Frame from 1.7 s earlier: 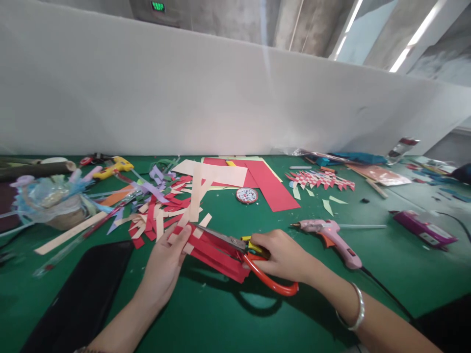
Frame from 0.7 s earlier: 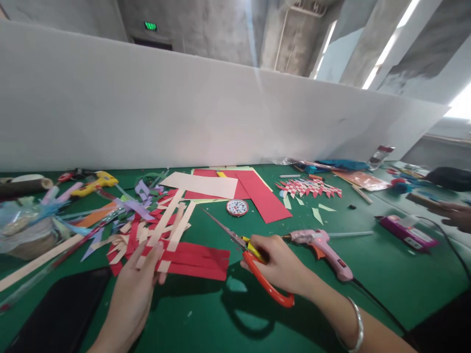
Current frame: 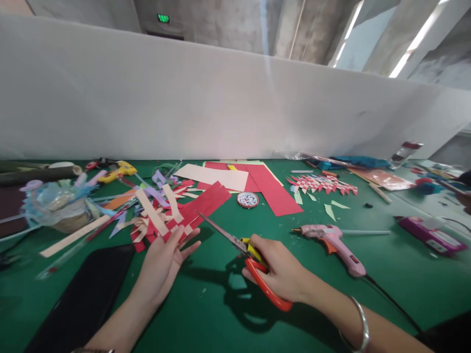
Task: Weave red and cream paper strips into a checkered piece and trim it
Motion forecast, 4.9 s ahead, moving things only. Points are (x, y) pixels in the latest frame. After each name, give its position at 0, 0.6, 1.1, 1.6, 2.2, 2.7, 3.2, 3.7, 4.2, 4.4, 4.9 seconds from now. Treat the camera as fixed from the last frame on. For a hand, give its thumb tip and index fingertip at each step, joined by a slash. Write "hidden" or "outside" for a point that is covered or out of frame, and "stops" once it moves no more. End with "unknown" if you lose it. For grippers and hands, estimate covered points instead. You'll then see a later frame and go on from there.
scissors with red and yellow handles: (249, 251) (242, 256) (243, 255) (244, 256) (246, 258) (253, 243) (259, 234) (273, 226) (266, 231) (261, 228) (244, 174)
red and cream woven paper piece: (174, 227) (177, 231) (175, 233) (183, 237) (184, 238) (177, 235) (167, 222) (103, 172) (215, 219) (226, 224) (225, 183)
red paper strip: hidden hidden hidden hidden hidden hidden (209, 230) (90, 273) (162, 314) (165, 299) (168, 300)
left hand: (187, 227)/(184, 229) (187, 228)/(180, 234) (189, 227)/(182, 237) (194, 233)/(191, 230) (194, 234)/(191, 230) (189, 229)/(184, 232) (176, 225)/(174, 226) (111, 180)/(113, 172) (217, 219)/(209, 231) (224, 227)/(224, 232) (191, 237)/(193, 237)
right hand: (244, 270)/(259, 261) (237, 270)/(246, 259) (238, 272)/(250, 262) (238, 274)/(253, 268) (237, 275)/(257, 269) (246, 255)/(264, 261) (255, 244)/(266, 257) (260, 237)/(260, 237) (250, 247)/(266, 236) (240, 238)/(259, 229) (226, 183)/(244, 179)

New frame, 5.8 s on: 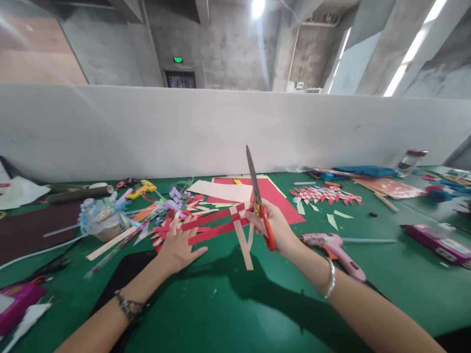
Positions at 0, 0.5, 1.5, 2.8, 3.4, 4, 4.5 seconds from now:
scissors with red and yellow handles: (260, 207) (255, 222) (259, 252) (259, 258) (260, 246) (268, 231) (274, 227)
red and cream woven paper piece: (240, 214) (235, 221) (194, 205) (198, 210) (199, 219) (240, 236) (244, 232)
left hand: (208, 251)/(204, 230) (233, 231)/(235, 248) (201, 217)/(197, 233) (199, 219)/(206, 233) (202, 226)/(206, 221) (214, 240)/(231, 224) (238, 251)/(242, 258)
right hand: (243, 213)/(252, 213) (236, 233)/(251, 230) (250, 261)/(270, 262) (249, 271)/(273, 268) (250, 258)/(264, 262) (246, 246)/(259, 246) (251, 241)/(265, 243)

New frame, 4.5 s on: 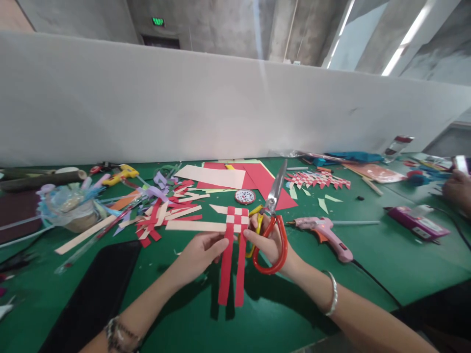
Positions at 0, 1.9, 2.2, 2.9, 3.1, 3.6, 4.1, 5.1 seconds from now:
scissors with red and yellow handles: (269, 214) (252, 243) (252, 243) (254, 244) (254, 244) (254, 244) (253, 240) (249, 246)
red and cream woven paper piece: (237, 220) (183, 191) (184, 192) (186, 194) (186, 194) (186, 194) (176, 190) (179, 190)
left hand: (230, 239)/(234, 246) (177, 205)/(181, 223) unknown
right hand: (245, 229)/(259, 230) (238, 258)/(259, 251) stops

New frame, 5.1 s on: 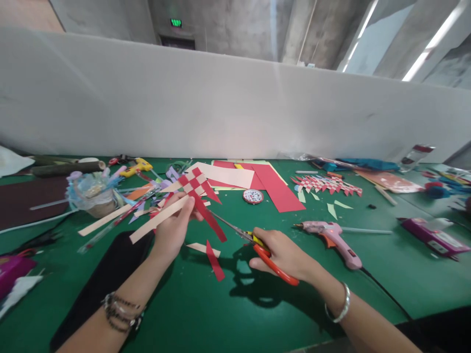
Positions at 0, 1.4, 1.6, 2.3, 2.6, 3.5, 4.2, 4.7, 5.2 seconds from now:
red and cream woven paper piece: (194, 183) (193, 184) (197, 186) (204, 190) stops
left hand: (194, 196)/(192, 201) (194, 198)/(192, 207) (196, 200)/(193, 212) (202, 204)/(199, 215) (203, 204)/(200, 216) (203, 202)/(195, 215) (203, 203)/(197, 215) stops
right hand: (244, 265)/(263, 250) (247, 258)/(263, 242) (247, 263)/(263, 244) (248, 262)/(268, 249) (249, 261)/(271, 250) (251, 258)/(274, 251) (251, 258)/(272, 251) (249, 258)/(270, 249) (249, 252)/(269, 250)

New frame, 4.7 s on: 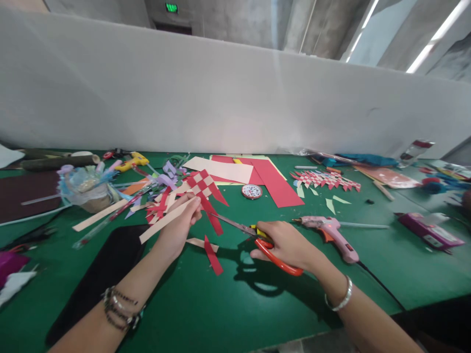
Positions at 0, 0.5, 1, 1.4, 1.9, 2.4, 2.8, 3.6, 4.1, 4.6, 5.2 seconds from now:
scissors with red and yellow handles: (258, 234) (258, 235) (260, 223) (268, 212) (280, 212) (275, 211) (264, 221) (258, 235) stops
red and cream woven paper piece: (202, 185) (203, 186) (195, 185) (239, 223) (250, 221) (244, 222) (207, 189) (206, 189) (207, 188) (206, 189) (192, 183)
left hand: (202, 197)/(194, 211) (202, 198)/(195, 212) (196, 196)/(192, 203) (222, 225)/(221, 232) (212, 207)/(215, 204) (240, 234)/(235, 242) (205, 200)/(201, 205) (205, 200)/(201, 206) (205, 200)/(202, 205) (205, 200)/(201, 205) (195, 192)/(191, 198)
right hand: (247, 253)/(268, 244) (247, 247)/(267, 245) (251, 234)/(272, 237) (250, 238)/(261, 234) (258, 226)/(270, 225) (254, 227)/(265, 231) (253, 237)/(269, 235) (249, 255)/(269, 244) (248, 254)/(270, 247) (250, 251)/(272, 248) (251, 244)/(273, 245)

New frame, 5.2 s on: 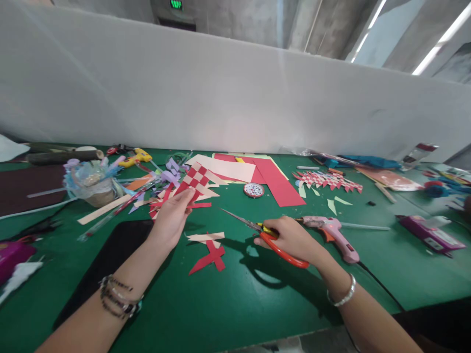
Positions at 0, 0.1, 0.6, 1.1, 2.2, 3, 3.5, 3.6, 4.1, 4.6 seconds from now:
scissors with red and yellow handles: (261, 230) (261, 231) (252, 238) (257, 244) stops
red and cream woven paper piece: (196, 179) (195, 180) (218, 188) (247, 208) (233, 189) (239, 191) (233, 200) stops
bunch of red and cream paper offcuts: (210, 251) (210, 251) (210, 251) (210, 251) (210, 251) (216, 253) (214, 253) (211, 253) (211, 257) (189, 203)
left hand: (199, 189)/(195, 195) (198, 188)/(193, 195) (209, 197)/(206, 195) (239, 222)/(235, 210) (225, 198)/(224, 211) (221, 255)/(225, 233) (212, 271)/(220, 241) (211, 261)/(212, 230) (211, 259)/(210, 254) (194, 206)/(178, 210)
right hand: (253, 241)/(274, 243) (253, 240)/(274, 243) (253, 244)/(265, 242) (252, 200)/(255, 205) (240, 181)/(238, 187) (244, 184)/(239, 186) (234, 194)/(229, 194) (227, 194)/(228, 194) (234, 193)/(229, 193) (251, 192)/(244, 192)

